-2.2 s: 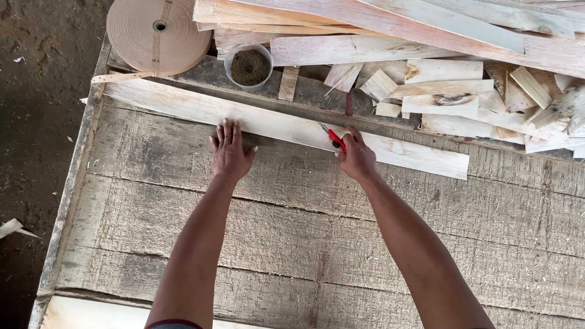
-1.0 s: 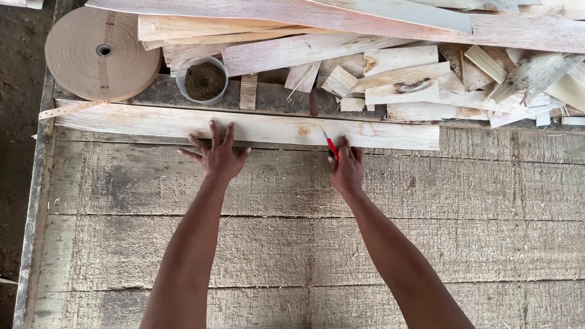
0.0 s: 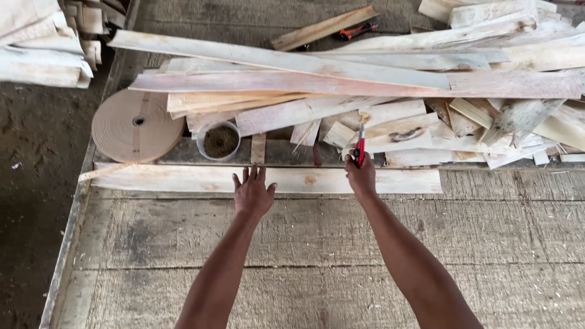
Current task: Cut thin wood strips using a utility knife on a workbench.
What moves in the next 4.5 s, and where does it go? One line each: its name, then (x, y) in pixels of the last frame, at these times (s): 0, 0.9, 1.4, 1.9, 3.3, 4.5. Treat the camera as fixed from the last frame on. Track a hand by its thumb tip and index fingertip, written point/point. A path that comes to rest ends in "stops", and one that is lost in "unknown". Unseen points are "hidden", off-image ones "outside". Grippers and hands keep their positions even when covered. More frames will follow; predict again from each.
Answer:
red utility knife: (360, 149) (383, 94) (403, 118) (400, 147) (437, 327) outside
cream wood strip with orange stain: (279, 60) (286, 53) (310, 63) (328, 76) outside outside
left hand: (276, 184)/(264, 168) (288, 179)/(279, 156) (299, 183)/(291, 164) (304, 184)/(297, 165) (289, 271)/(296, 273) (345, 326)/(333, 301)
right hand: (347, 155)/(350, 154) (370, 92)/(375, 86) (394, 103)/(394, 112) (399, 131)/(397, 134) (444, 312)/(432, 312) outside

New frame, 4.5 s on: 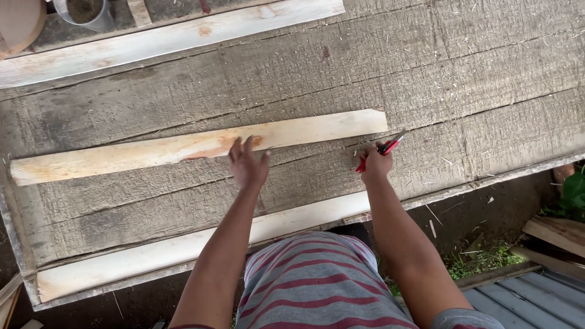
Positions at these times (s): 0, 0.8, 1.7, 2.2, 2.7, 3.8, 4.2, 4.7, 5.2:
red utility knife: (382, 151) (397, 139) (387, 133) (353, 136) (354, 144) (486, 123) (452, 122) (443, 126) (418, 133)
cream wood strip with orange stain: (203, 144) (228, 137) (209, 141) (197, 144) (230, 147) (408, 128) (436, 126) (451, 124) (452, 122)
left hand: (267, 155)/(252, 137) (368, 130)/(372, 113) (284, 149)/(270, 127) (270, 150)/(254, 121) (293, 150)/(286, 126) (372, 150)/(374, 123) (403, 149)/(406, 121) (406, 144)/(396, 121) (314, 161)/(291, 159)
right hand: (374, 145)/(379, 145) (388, 135)/(385, 134) (373, 131)/(383, 132) (339, 134)/(348, 134) (341, 141)/(347, 141) (474, 120)/(482, 118) (446, 136)/(456, 114) (447, 145)/(444, 117) (423, 150)/(419, 120)

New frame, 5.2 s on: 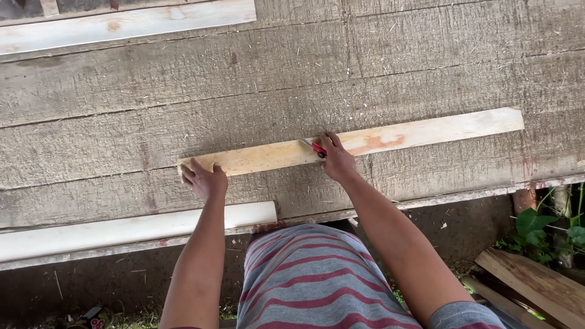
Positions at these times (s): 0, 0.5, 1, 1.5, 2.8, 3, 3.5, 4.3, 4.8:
red utility knife: (318, 149) (318, 153) (327, 153) (360, 165) (388, 188) (387, 190) (386, 190) (383, 188) (383, 185)
cream wood strip with orange stain: (355, 143) (351, 146) (363, 150) (402, 163) (448, 183) (449, 185) stops
left hand: (216, 165)/(193, 161) (201, 165)/(182, 161) (205, 167)/(196, 165) (237, 171)/(237, 170) (329, 224)/(315, 192) (331, 227)/(313, 192) (321, 224)/(310, 193) (321, 224)/(310, 192) (326, 224)/(310, 196)
right hand: (322, 167)/(320, 137) (324, 163)/(320, 141) (334, 169)/(329, 144) (363, 180)/(364, 154) (391, 204)/(388, 181) (388, 207)/(387, 183) (386, 204)/(386, 183) (383, 202)/(385, 184) (383, 200)/(386, 181)

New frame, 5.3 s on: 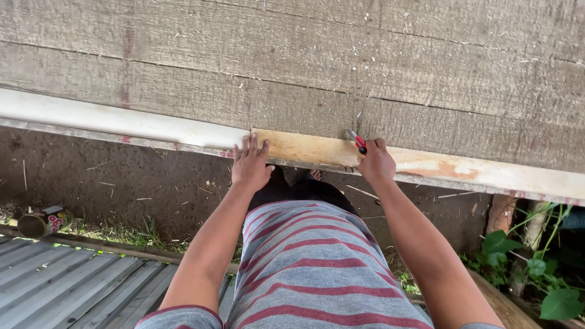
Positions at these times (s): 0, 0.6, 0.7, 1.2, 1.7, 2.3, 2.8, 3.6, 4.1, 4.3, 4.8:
red utility knife: (360, 144) (281, 129) (274, 131) (275, 130) (272, 125) (273, 124) (278, 124) (278, 59) outside outside outside
cream wood strip with orange stain: (422, 164) (398, 156) (394, 152) (395, 150) (410, 152) (412, 147) (424, 150) (399, 139) stops
left hand: (274, 166)/(267, 140) (248, 156)/(252, 144) (245, 154)/(250, 144) (257, 167)/(253, 138) (256, 155)/(240, 136) (254, 149)/(244, 138) (253, 145)/(240, 137) (233, 64)/(227, 63) outside outside outside
right hand: (359, 161)/(366, 148) (278, 144)/(286, 131) (272, 145)/(279, 132) (273, 144)/(281, 133) (273, 143)/(280, 129) (274, 145)/(282, 130) (276, 141)/(284, 130) (265, 61)/(273, 62) outside outside outside

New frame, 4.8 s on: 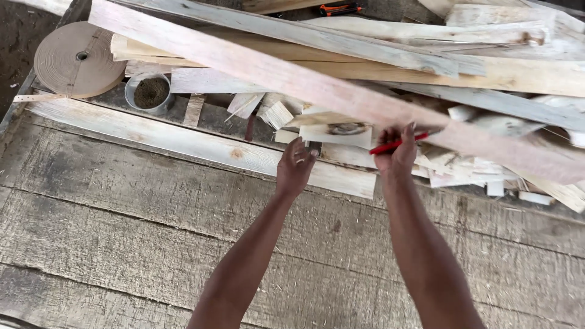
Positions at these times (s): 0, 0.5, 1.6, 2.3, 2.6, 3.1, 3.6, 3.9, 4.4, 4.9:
red utility knife: (400, 143) (425, 279) (382, 322) (378, 319) (379, 317) (379, 318) (402, 245) (426, 161) (423, 86) (424, 146)
long pink wood strip: (338, 95) (328, 241) (297, 294) (296, 294) (283, 294) (292, 296) (298, 296) stops
grayish wood strip with cracked end: (283, 31) (283, 31) (283, 31) (283, 31) (283, 31) (283, 31) (283, 31) (283, 31) (293, 37) (301, 69)
left hand: (315, 152)/(300, 140) (301, 225)/(303, 230) (301, 301)/(296, 272) (298, 303)/(298, 268) (299, 300)/(298, 267) (297, 300)/(296, 268) (327, 255)/(314, 218) (336, 176)/(323, 143) (344, 137)/(334, 105) (339, 141)/(323, 129)
right hand: (409, 124)/(403, 126) (455, 269)/(428, 270) outside/(384, 295) outside/(386, 296) outside/(385, 295) outside/(383, 297) (387, 243)/(394, 241) (419, 144)/(422, 145) (419, 67)/(428, 64) (431, 127)/(435, 134)

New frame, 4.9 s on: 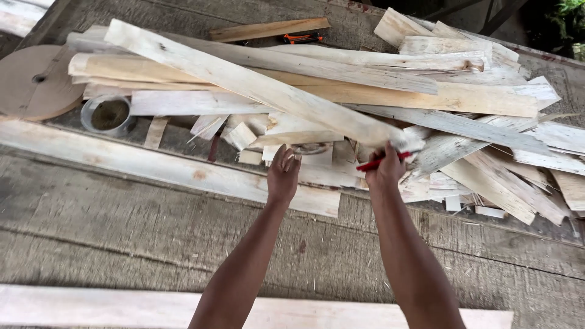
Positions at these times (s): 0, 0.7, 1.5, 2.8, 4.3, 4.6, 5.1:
red utility knife: (384, 161) (373, 286) (348, 303) outside outside outside outside
long pink wood strip: (261, 313) (261, 313) (261, 313) outside outside stops
grayish wood strip with cracked end: (261, 88) (240, 143) (149, 224) (175, 236) stops
left hand: (299, 157)/(285, 145) (304, 210)/(301, 208) (272, 273)/(268, 273) outside/(293, 325) outside/(346, 316) stops
right hand: (388, 142)/(392, 149) (360, 262)/(372, 270) (339, 313)/(347, 294) outside/(358, 325) outside outside outside

